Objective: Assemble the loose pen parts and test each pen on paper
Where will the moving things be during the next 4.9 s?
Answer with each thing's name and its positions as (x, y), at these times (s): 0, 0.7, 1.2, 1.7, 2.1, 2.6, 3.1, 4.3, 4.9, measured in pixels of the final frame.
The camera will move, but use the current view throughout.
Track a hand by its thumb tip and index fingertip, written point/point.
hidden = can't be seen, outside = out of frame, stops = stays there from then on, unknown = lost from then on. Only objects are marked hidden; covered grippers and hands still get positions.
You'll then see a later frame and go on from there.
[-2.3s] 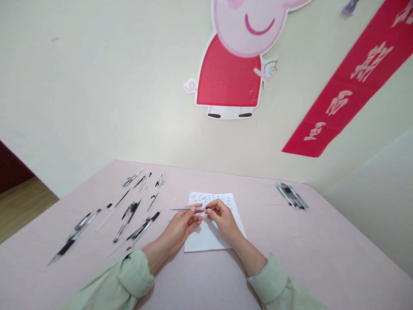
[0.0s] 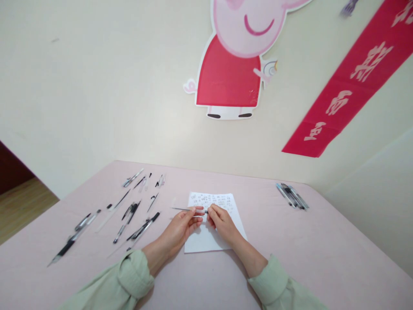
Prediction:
clear pen with black end plug: (191, 210) (190, 209) (190, 210) (190, 211) (190, 211) (190, 211) (189, 211) (210, 196) (218, 207)
left hand: (197, 208)/(202, 209) (197, 207)/(202, 208) (196, 207)/(202, 209) (197, 207)/(203, 210) (198, 208)/(203, 210) (198, 207)/(203, 210) (199, 208)/(204, 210) (208, 221)/(210, 224) (211, 246)/(218, 249)
right hand: (208, 208)/(210, 219) (207, 209)/(209, 220) (207, 211)/(210, 218) (208, 211)/(211, 218) (207, 208)/(210, 219) (206, 209)/(209, 219) (204, 211)/(208, 219) (221, 199)/(224, 201) (219, 202)/(222, 202)

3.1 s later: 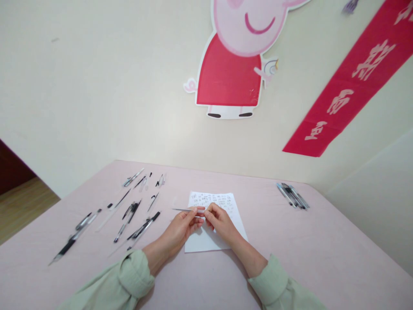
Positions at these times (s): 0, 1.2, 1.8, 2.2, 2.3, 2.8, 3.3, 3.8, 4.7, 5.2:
clear pen with black end plug: (190, 210) (210, 196) (218, 207) (225, 206) (220, 209) (214, 217) (212, 216) (212, 216) (211, 212) (210, 212)
left hand: (199, 207)/(205, 210) (209, 221)/(210, 223) (212, 246)/(218, 249) (213, 248)/(218, 251) (213, 249)/(219, 252) (214, 253)/(219, 259) (218, 250)/(218, 257) stops
right hand: (204, 210)/(208, 218) (221, 198)/(224, 201) (219, 201)/(222, 201) (215, 203)/(220, 208) (212, 204)/(216, 209) (202, 216)/(204, 218) stops

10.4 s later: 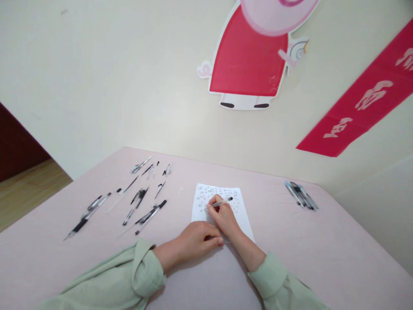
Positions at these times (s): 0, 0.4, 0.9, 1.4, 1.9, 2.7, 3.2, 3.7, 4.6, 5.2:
clear pen with black end plug: (219, 203) (219, 203) (219, 204) (220, 204) (227, 199) (227, 203) (229, 201) (226, 201) (222, 204) (220, 202)
left hand: (222, 241)/(222, 250) (221, 241)/(222, 250) (222, 241)/(223, 249) (222, 241)/(223, 249) (183, 192)/(186, 189) (192, 198)/(197, 196) (188, 212)/(191, 213) (201, 208)/(202, 207) (206, 210)/(207, 213) (208, 212)/(204, 221)
right hand: (209, 206)/(210, 209) (209, 207)/(210, 209) (209, 208)/(209, 210) (211, 206)/(211, 209) (215, 198)/(215, 202) (216, 199)/(215, 199) (219, 196)/(216, 197) (220, 195)/(217, 198) (214, 201)/(216, 206) (213, 199)/(214, 205)

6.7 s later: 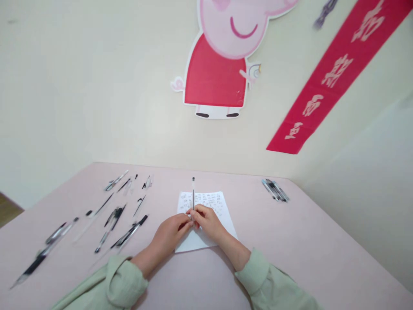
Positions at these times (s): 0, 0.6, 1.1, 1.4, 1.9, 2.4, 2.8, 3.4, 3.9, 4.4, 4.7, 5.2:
clear pen with black end plug: (194, 200) (275, 185) (275, 188) hidden hidden hidden hidden hidden hidden hidden hidden hidden
empty clear pen barrel: hidden hidden hidden hidden hidden hidden hidden hidden hidden (160, 227) (160, 223) (158, 213)
thin black ink refill: (139, 206) (139, 206) (139, 206) (139, 206) (139, 206) (139, 206) hidden hidden hidden hidden hidden (156, 211)
left hand: (193, 223)/(193, 231) (194, 222)/(192, 231) (193, 221)/(192, 230) (193, 222)/(192, 230) (192, 223)/(191, 231) (190, 221)/(189, 227) (156, 184)/(148, 182) (167, 185)/(164, 183) (175, 205)/(172, 202) (154, 211)/(159, 210) (151, 222)/(158, 220) (147, 210)/(150, 213)
right hand: (191, 211)/(191, 219) (278, 196)/(277, 192) (280, 195)/(281, 193) (256, 189)/(255, 189) (193, 212)/(189, 215) stops

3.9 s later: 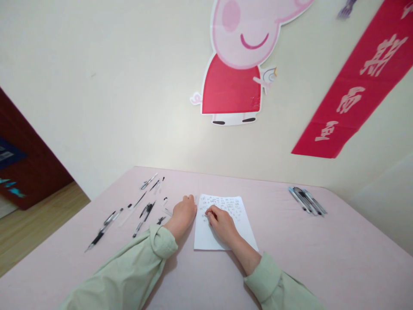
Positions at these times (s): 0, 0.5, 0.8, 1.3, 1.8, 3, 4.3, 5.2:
white paper with scribbles: (223, 223) (223, 223) (223, 223) (223, 223) (223, 223) (223, 223) (232, 227) (233, 223)
empty clear pen barrel: hidden (180, 223) (180, 220) (179, 210) (178, 201) (198, 212) (211, 226) (206, 216)
left hand: (194, 205)/(191, 202) (176, 208)/(180, 208) (173, 217)/(179, 217) (170, 207)/(172, 210) (178, 204)/(180, 203) (196, 212)/(195, 216) (206, 228)/(209, 231) (206, 218)/(206, 223)
right hand: (210, 214)/(206, 216) (211, 214)/(206, 217) (210, 214)/(207, 218) (211, 214)/(206, 218) (210, 215)/(204, 215) (200, 225)/(197, 226) (219, 213)/(215, 203) (208, 211)/(207, 213)

